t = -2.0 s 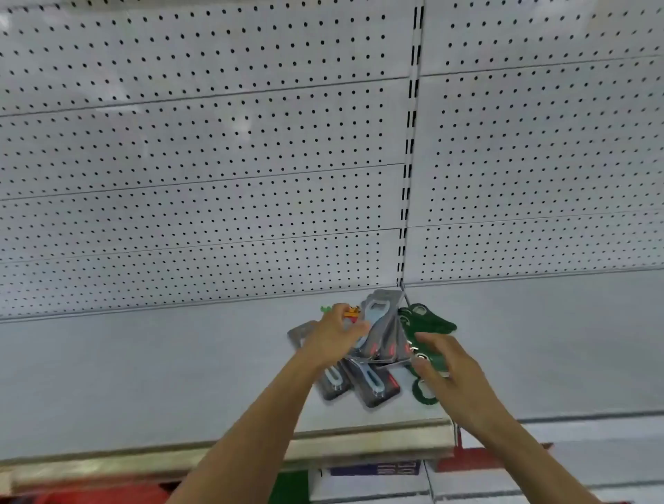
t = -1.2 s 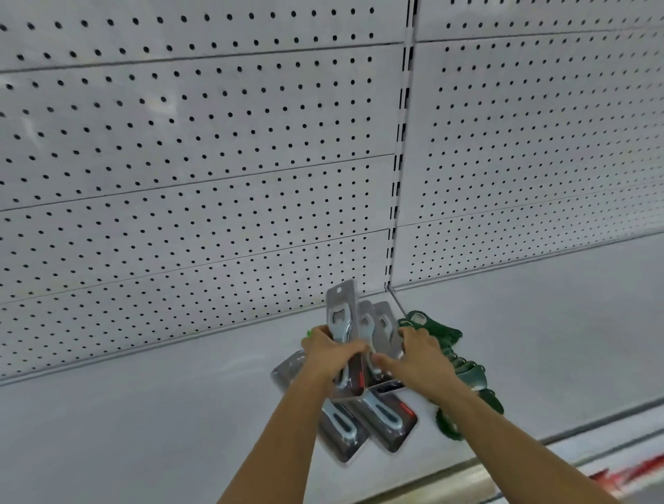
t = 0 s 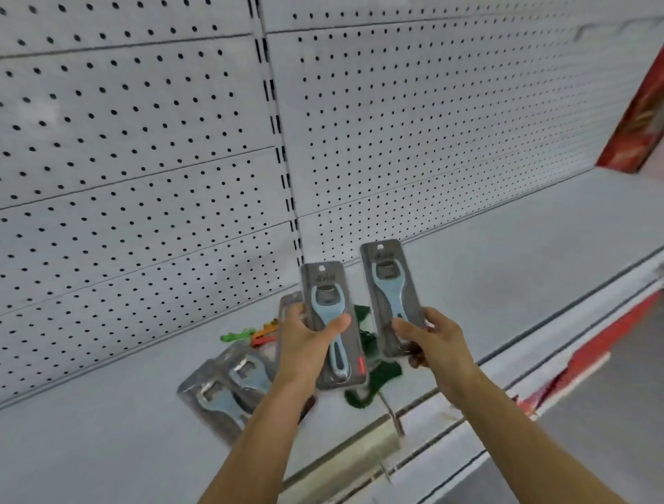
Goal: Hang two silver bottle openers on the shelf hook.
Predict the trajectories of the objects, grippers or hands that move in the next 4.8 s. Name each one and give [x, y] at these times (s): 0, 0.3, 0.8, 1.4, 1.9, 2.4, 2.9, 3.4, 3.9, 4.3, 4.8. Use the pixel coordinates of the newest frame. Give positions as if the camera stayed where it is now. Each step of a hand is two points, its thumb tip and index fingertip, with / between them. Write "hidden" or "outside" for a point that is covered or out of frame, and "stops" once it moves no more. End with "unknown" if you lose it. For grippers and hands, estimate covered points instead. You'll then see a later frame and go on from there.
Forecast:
packaged silver-blue bottle opener: [333, 324] [484, 320] outside outside outside outside outside outside outside outside outside
packaged silver-blue bottle opener: [392, 297] [561, 300] outside outside outside outside outside outside outside outside outside
left hand: [348, 316]/[324, 307] [518, 314]/[479, 301] outside outside outside outside outside outside outside outside outside
right hand: [393, 323]/[398, 317] [578, 317]/[564, 321] outside outside outside outside outside outside outside outside outside

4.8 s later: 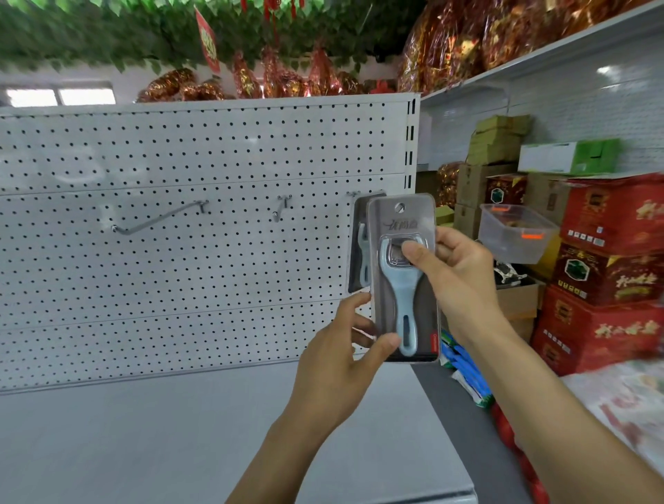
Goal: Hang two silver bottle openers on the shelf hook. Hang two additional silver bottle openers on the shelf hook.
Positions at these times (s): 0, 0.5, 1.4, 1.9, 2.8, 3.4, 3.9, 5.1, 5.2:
packaged silver-blue bottle opener: [404, 277] [389, 266] [370, 256] stops
left hand: [398, 334]/[375, 293] [375, 342]/[364, 309] [330, 463]/[317, 422] outside outside outside outside outside outside
right hand: [405, 244]/[406, 232] [388, 240]/[391, 229] [363, 427]/[359, 398] outside outside outside outside outside outside

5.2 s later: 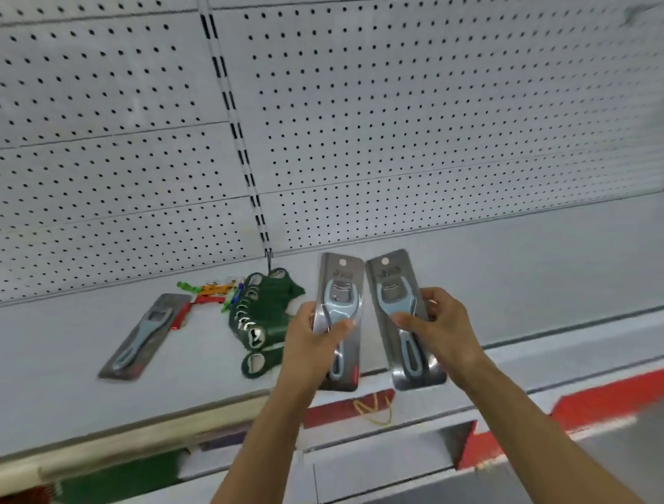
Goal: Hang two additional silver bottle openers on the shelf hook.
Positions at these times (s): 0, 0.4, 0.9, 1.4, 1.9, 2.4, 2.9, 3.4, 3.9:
packaged silver-blue bottle opener: [405, 319] [660, 366] outside outside outside outside outside outside outside
packaged silver-blue bottle opener: [338, 321] [551, 355] outside outside outside outside outside outside outside
left hand: [348, 320]/[338, 308] [575, 358]/[549, 334] outside outside outside outside outside outside outside
right hand: [393, 316]/[408, 296] [650, 365]/[653, 350] outside outside outside outside outside outside outside

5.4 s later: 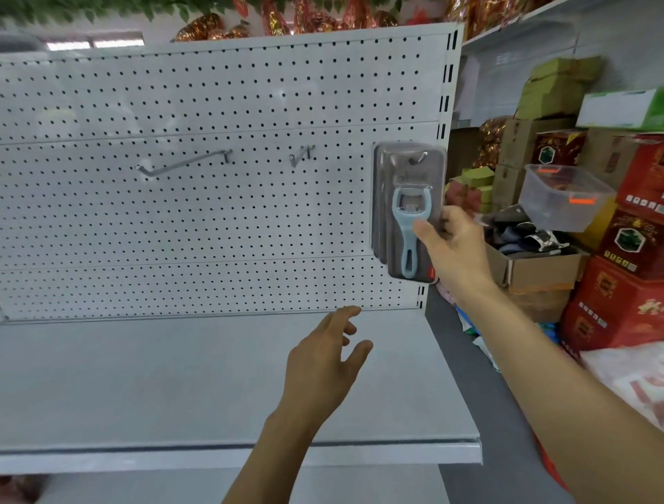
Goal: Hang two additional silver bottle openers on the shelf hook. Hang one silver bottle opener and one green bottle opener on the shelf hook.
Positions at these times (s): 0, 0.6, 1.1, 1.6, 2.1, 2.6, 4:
left hand: [369, 337]/[360, 302] [297, 478]/[286, 440] outside outside outside outside outside
right hand: [415, 221]/[422, 220] [335, 470]/[330, 435] outside outside outside outside outside

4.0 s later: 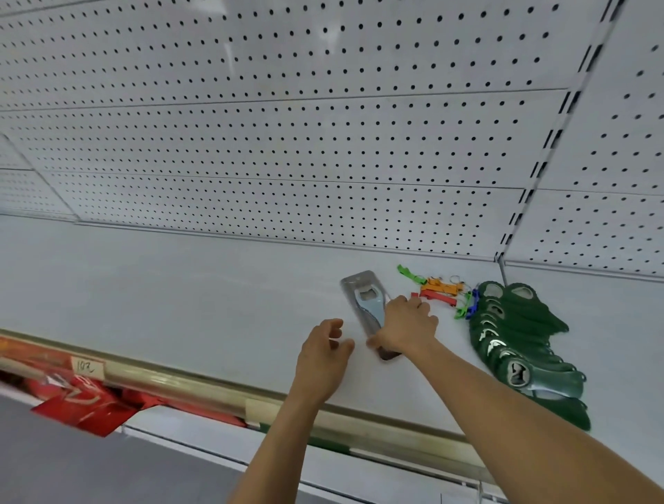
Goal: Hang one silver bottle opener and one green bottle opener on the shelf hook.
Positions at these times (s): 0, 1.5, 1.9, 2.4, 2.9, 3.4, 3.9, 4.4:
packaged silver-blue bottle opener: [373, 312] outside outside outside outside outside hidden hidden
green bottle opener: [558, 410] [552, 415] outside outside hidden hidden hidden hidden
left hand: [349, 336]/[340, 316] [543, 437]/[521, 393] outside outside unknown
right hand: [368, 342]/[402, 306] outside outside unknown

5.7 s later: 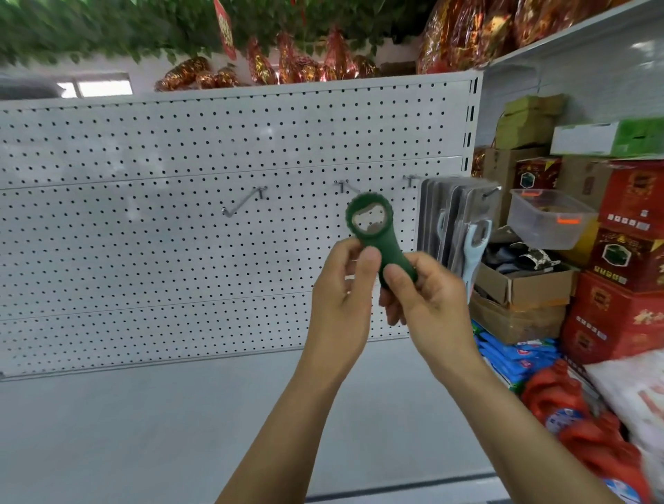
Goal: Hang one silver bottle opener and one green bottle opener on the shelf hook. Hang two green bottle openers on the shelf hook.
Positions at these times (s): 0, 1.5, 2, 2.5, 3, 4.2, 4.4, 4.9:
green bottle opener: [381, 239] [364, 219] [364, 219] hidden hidden hidden hidden hidden
left hand: [372, 249]/[385, 247] [354, 393]/[343, 364] outside outside outside outside outside outside
right hand: [390, 267]/[384, 275] [380, 394]/[374, 378] outside outside outside outside outside outside

